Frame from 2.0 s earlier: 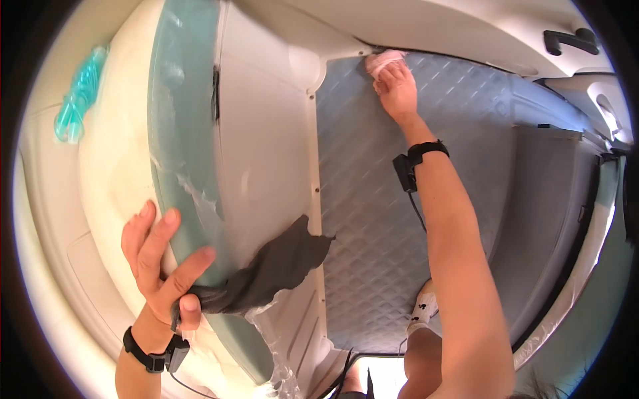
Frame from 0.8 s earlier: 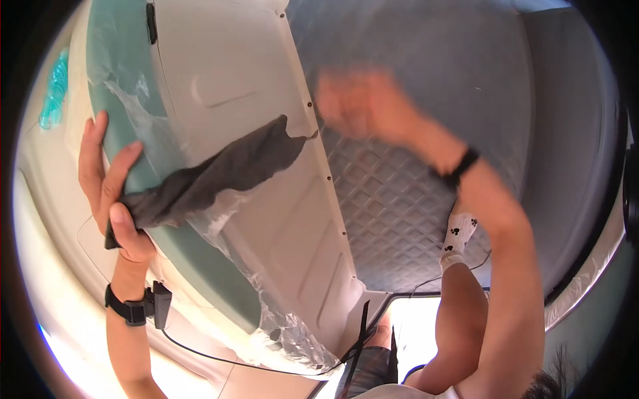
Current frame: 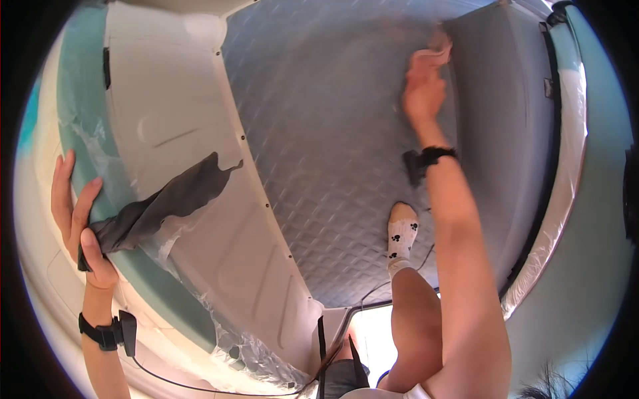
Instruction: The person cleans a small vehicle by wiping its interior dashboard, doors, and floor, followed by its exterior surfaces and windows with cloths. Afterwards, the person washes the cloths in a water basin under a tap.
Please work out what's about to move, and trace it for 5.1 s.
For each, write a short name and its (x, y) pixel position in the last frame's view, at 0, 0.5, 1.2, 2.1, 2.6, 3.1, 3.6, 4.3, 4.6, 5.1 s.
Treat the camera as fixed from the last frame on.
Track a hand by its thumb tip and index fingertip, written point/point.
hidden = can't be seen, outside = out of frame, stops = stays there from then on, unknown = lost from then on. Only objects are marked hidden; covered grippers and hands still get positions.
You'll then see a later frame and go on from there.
pink cloth: (434, 52) (404, 61) (313, 139) (322, 41) (297, 222) (304, 248) (322, 253) stops
dark gray cloth: (165, 204) (167, 202) (163, 203) (157, 208) (154, 210) (159, 204) (216, 274) (266, 111) (175, 203) (214, 148)
left hand: (85, 227)/(93, 178) (84, 226)/(92, 172) (85, 218)/(92, 170) (86, 221)/(95, 174) (86, 229)/(96, 174) (89, 226)/(97, 164) (197, 280)/(185, 282) (117, 240)/(114, 200) (112, 231)/(110, 211) (121, 232)/(117, 220)
right hand: (414, 71)/(419, 64) (427, 77)/(417, 63) (327, 171)/(317, 165) (305, 64)/(302, 43) (304, 240)/(293, 230) (321, 254)/(313, 244) (220, 274)/(202, 252) (270, 172)/(257, 160) (177, 225)/(174, 189) (191, 144)/(205, 116)

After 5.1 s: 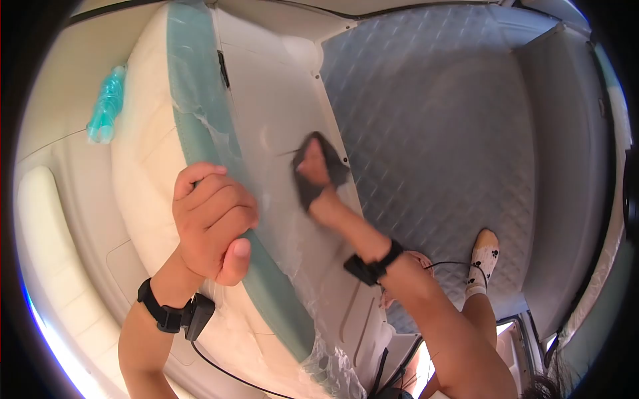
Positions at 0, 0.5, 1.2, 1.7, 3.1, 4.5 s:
dark gray cloth: (319, 170) (321, 177) (343, 136) (366, 191) (369, 307) (379, 330)
left hand: (254, 234)/(242, 222) (262, 233)/(247, 223) (251, 232)/(239, 220) (245, 222)/(236, 209) (253, 267)/(246, 222) (312, 344)/(299, 322)
right hand: (298, 164)/(309, 139) (301, 185)/(309, 154) (344, 159)/(332, 143) (365, 205)/(358, 184) (350, 314)/(355, 294) (383, 333)/(380, 326)

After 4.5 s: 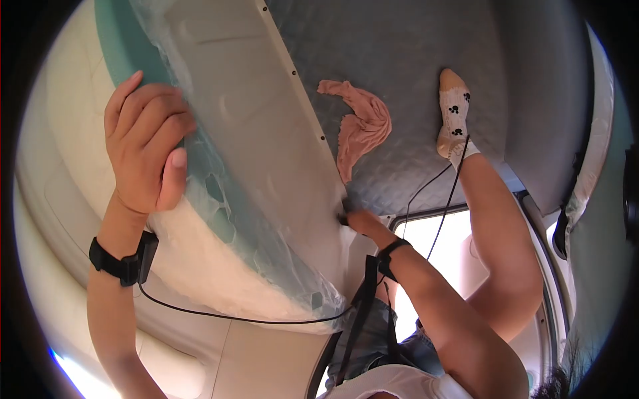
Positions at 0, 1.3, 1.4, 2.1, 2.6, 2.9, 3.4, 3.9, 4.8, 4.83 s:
pink cloth: (364, 123) (364, 123) (364, 123) (364, 123) (364, 123) (364, 123) (333, 139) (336, 125) (385, 87) (380, 115)
dark gray cloth: (344, 211) (345, 207) (356, 198) (353, 237) (323, 207) (260, 144) (172, 138) (198, 97) (187, 132) (188, 131)
left hand: (186, 142)/(179, 125) (152, 166)/(151, 150) (153, 171)/(151, 156) (149, 185)/(159, 149) (157, 174)/(151, 151) (198, 210)/(167, 156) (166, 122)/(176, 81) (169, 98)/(168, 84) (167, 131)/(173, 92) (165, 131)/(172, 93)
right hand: (350, 214)/(346, 206) (348, 209)/(344, 201) (356, 211)/(352, 203) (352, 263)/(353, 257) (387, 204)/(396, 205) (267, 132)/(252, 129) (336, 145)/(332, 124) (333, 110)/(330, 92) (387, 106)/(378, 92) (394, 139)/(386, 129)

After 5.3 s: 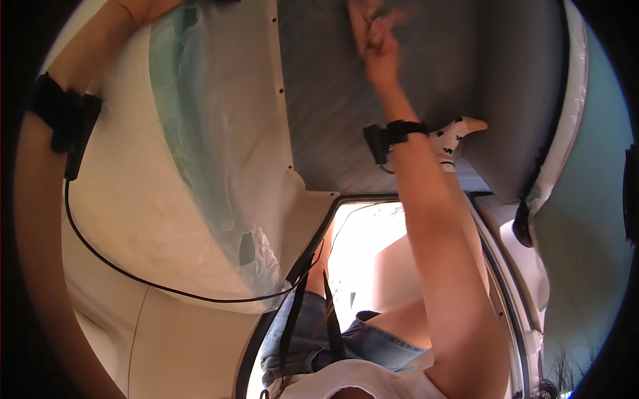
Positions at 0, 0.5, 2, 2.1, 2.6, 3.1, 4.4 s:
pink cloth: (369, 22) hidden (485, 206) (462, 216) (460, 197) (407, 188) (423, 129)

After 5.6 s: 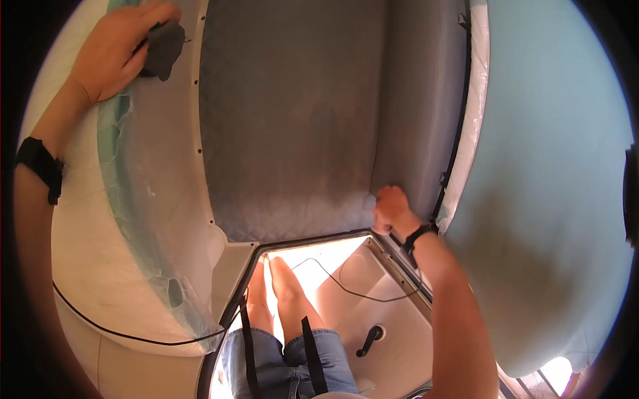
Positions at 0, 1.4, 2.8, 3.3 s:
pink cloth: (381, 219) (353, 49) (372, 221) (258, 225)
dark gray cloth: (163, 50) (162, 48) (154, 57) (149, 55)
left hand: (129, 43)/(173, 10) (138, 43)/(170, 9) (152, 31)/(152, 5) (151, 25)/(136, 9)
right hand: (381, 191)/(378, 175) (367, 72)/(360, 59) (355, 225)/(366, 212) (264, 249)/(256, 240)

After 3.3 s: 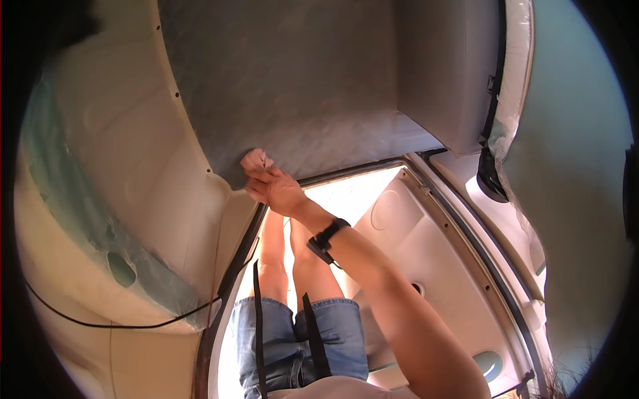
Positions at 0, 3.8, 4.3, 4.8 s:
pink cloth: (257, 164) hidden (335, 220) (348, 179)

